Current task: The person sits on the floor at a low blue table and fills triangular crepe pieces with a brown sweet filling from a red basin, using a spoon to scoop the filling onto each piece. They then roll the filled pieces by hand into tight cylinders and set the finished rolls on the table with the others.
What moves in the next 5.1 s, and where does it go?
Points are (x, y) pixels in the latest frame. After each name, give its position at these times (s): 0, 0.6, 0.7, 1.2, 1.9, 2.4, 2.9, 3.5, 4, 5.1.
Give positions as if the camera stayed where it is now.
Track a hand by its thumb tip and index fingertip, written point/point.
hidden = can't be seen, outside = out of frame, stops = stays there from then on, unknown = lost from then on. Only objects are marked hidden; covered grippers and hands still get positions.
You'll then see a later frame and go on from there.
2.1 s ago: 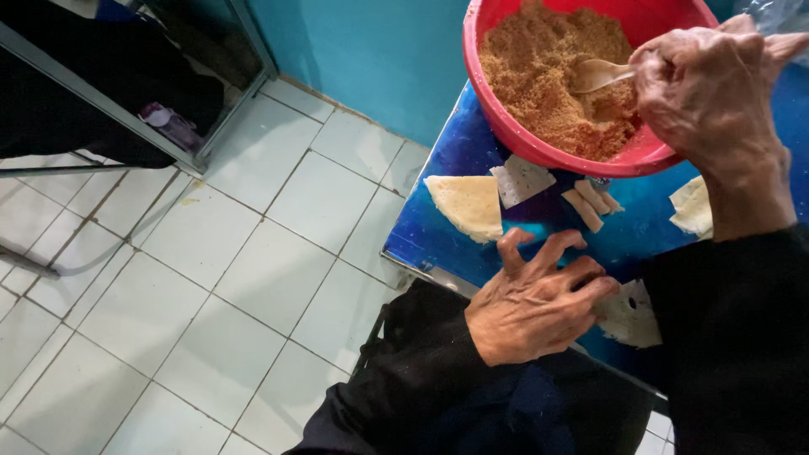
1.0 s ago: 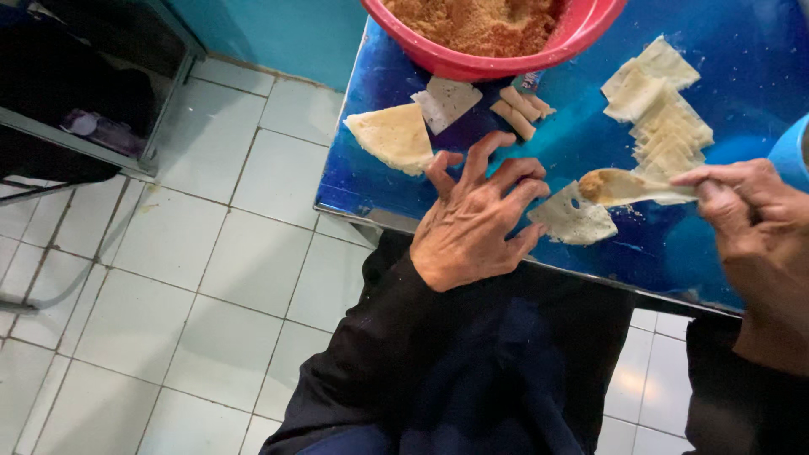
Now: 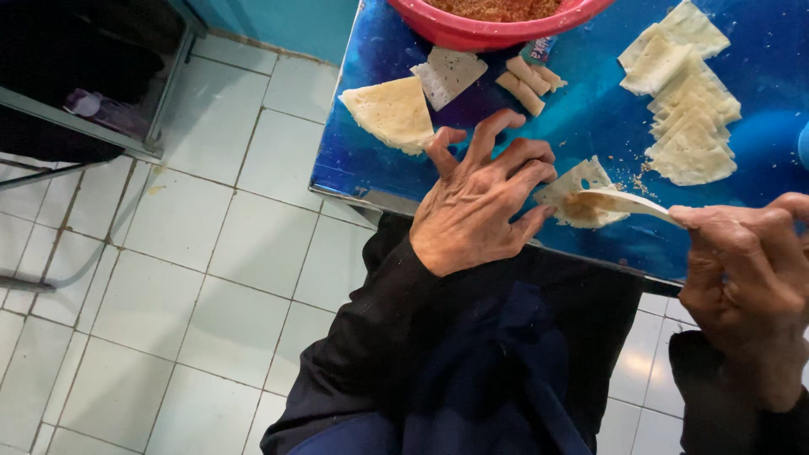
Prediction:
white plastic spoon: (628, 203) (666, 132) (705, 20) outside stops
triangular crepe piece with a hole: (583, 196) (583, 196) (583, 196) (583, 196) (570, 191) (566, 191) (566, 191) (575, 189) (583, 177) (600, 171)
left hand: (546, 217)/(544, 181) (534, 225)/(532, 176) (540, 228)/(537, 178) (558, 228)/(560, 209) (567, 210)/(580, 203) (573, 205)/(580, 199) (579, 208)/(613, 176) (610, 212)/(615, 210) (619, 220)/(619, 200) (630, 177)/(632, 166)
right hand: (701, 234)/(688, 231) (731, 180)/(728, 156) (754, 104)/(752, 74) (677, 182)/(683, 162) (642, 221)/(657, 220) (650, 225)/(650, 204) (628, 218)/(645, 201) (633, 215)/(642, 203) (635, 211)/(648, 193) (643, 198)/(654, 174)

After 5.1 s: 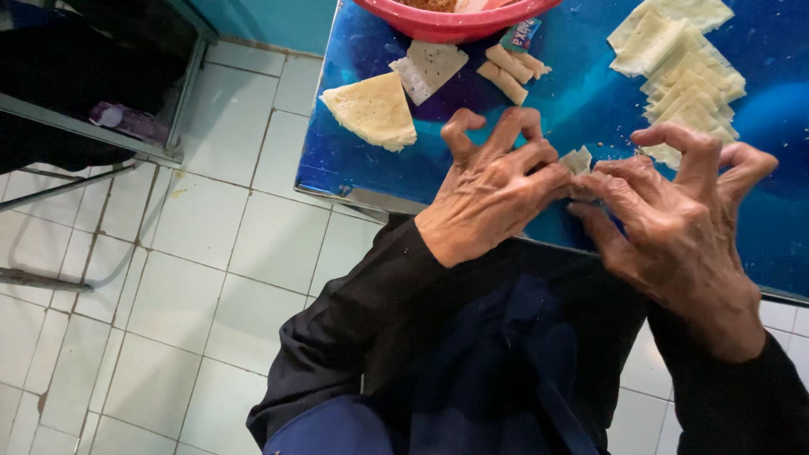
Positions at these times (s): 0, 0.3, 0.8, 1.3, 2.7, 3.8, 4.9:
triangular crepe piece with a hole: (578, 174) (579, 168) (583, 163) (587, 151) (566, 104) (493, 83) (493, 83)
left hand: (563, 190)/(561, 179) (557, 187)/(562, 177) (567, 170)/(573, 158) (569, 151)/(575, 131) (436, 78)/(435, 41) (510, 99)/(526, 53) (598, 249)/(526, 179)
right hand: (582, 210)/(590, 185) (579, 193)/(584, 176) (591, 184)/(603, 159) (598, 161)/(608, 147) (577, 128)/(586, 114) (715, 147)/(733, 123) (738, 207)/(753, 195)

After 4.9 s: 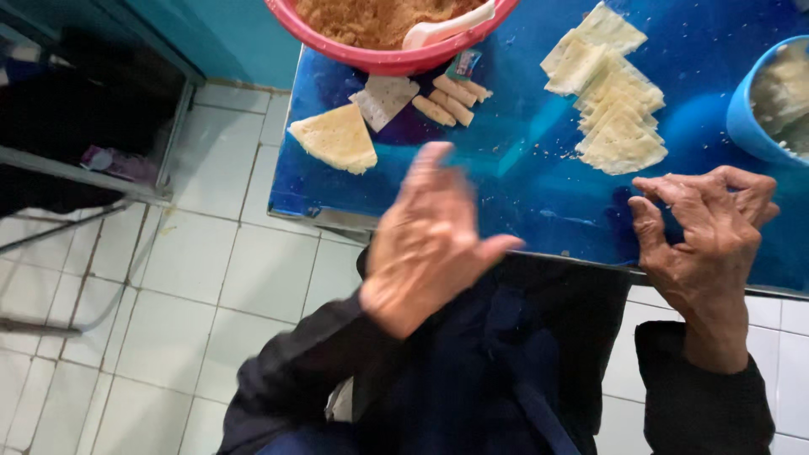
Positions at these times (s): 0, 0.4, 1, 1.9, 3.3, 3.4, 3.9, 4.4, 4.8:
triangular crepe piece with a tear: (622, 147) (622, 147) (622, 147) (622, 147) (605, 132) (604, 132) (640, 104) (688, 85) (515, 184)
left hand: (508, 251)/(442, 192) (566, 249)/(543, 148) (234, 255)/(176, 229) (507, 232)/(520, 186) (547, 175)/(564, 136) (546, 174)/(563, 134) (542, 175)/(560, 139) (543, 181)/(559, 142) (461, 204)/(461, 183)
right hand: (633, 207)/(645, 195) (630, 209)/(641, 199) (614, 202)/(627, 192) (614, 188)/(621, 179) (600, 135)/(614, 124) (596, 130)/(610, 121) (653, 99)/(658, 96) (685, 87)/(690, 86) (495, 198)/(493, 193)

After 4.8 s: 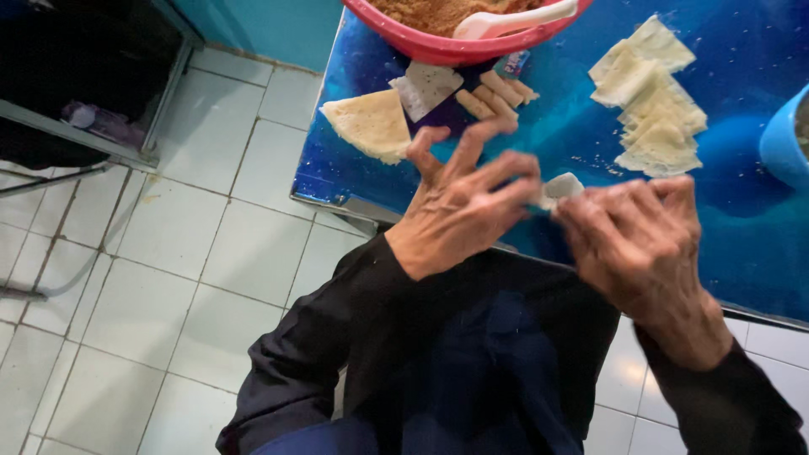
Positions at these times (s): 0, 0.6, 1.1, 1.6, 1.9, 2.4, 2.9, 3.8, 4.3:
white plastic spoon: (512, 21) (512, 21) outside outside outside outside outside (574, 51) (586, 213)
triangular crepe piece with a tear: (560, 192) (529, 198) stops
left hand: (523, 210)/(533, 188) (499, 243)/(495, 209) (472, 225)/(471, 187) (464, 222)/(464, 184) (462, 223)/(457, 184) (453, 221)/(448, 181) (460, 234)/(454, 194) (459, 252)/(453, 212) (491, 262)/(480, 226)
right hand: (567, 209)/(571, 203) (595, 182)/(600, 172) outside outside outside outside outside (614, 52)/(598, 67) (630, 228)/(628, 223)

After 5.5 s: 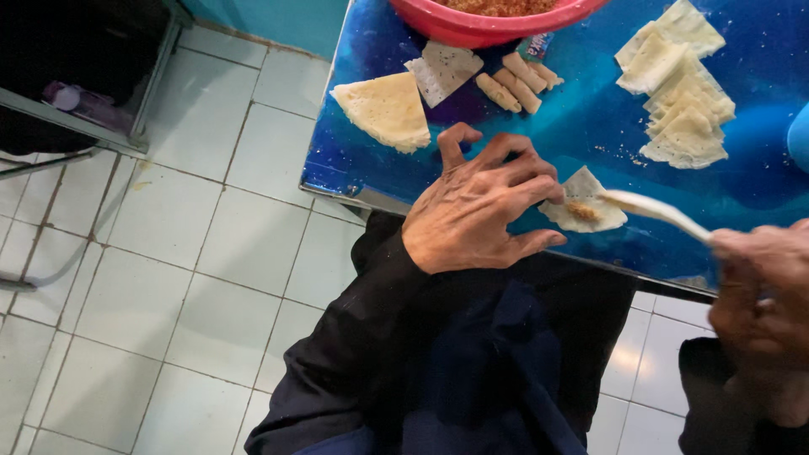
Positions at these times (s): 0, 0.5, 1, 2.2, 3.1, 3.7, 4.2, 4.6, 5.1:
white plastic spoon: (657, 211) outside outside (629, 210) (521, 10) stops
left hand: (559, 248)/(552, 203) (533, 232)/(533, 187) (521, 231)/(518, 184) (554, 244)/(546, 199) (539, 242)/(537, 206) (553, 228)/(552, 224) (563, 224)/(580, 211) (575, 220)/(577, 214) (576, 213)/(576, 212)
right hand: (709, 257)/(706, 250) outside outside (702, 245)/(701, 231) (589, 93)/(593, 73) (625, 236)/(645, 237) (609, 236)/(617, 223) (604, 236)/(620, 213) (587, 248)/(606, 218)

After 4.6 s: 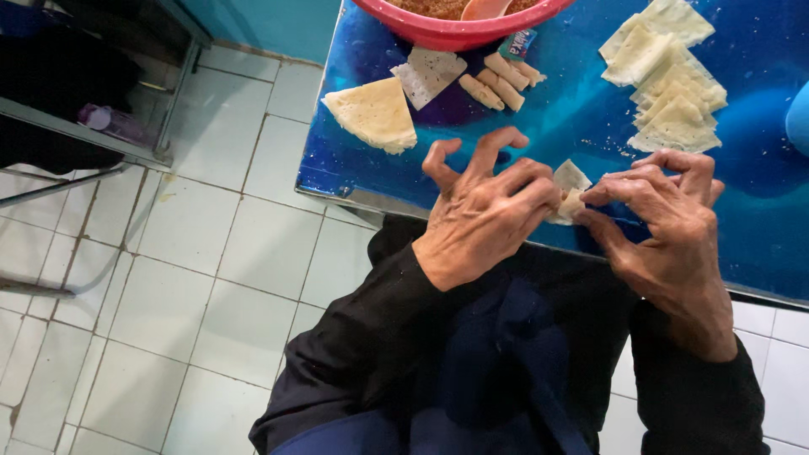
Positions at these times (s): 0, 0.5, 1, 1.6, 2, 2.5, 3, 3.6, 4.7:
triangular crepe piece with a tear: (569, 196) (572, 192) (572, 190) (570, 177) (573, 170) (580, 168) (562, 155) (530, 98) (516, 71)
left hand: (548, 206)/(547, 200) (548, 199)/(548, 198) (548, 185)/(563, 176) (556, 197)/(556, 180) (554, 176)/(564, 170) (564, 172)/(571, 167) (530, 162)/(548, 116) (405, 108)/(393, 54) (538, 166)/(540, 118)
right hand: (582, 222)/(594, 198) (564, 235)/(581, 204) (589, 202)/(585, 180) (575, 195)/(572, 178) (584, 189)/(587, 168) (578, 185)/(595, 168) (577, 182)/(585, 157) (537, 114)/(547, 92) (686, 152)/(713, 137)

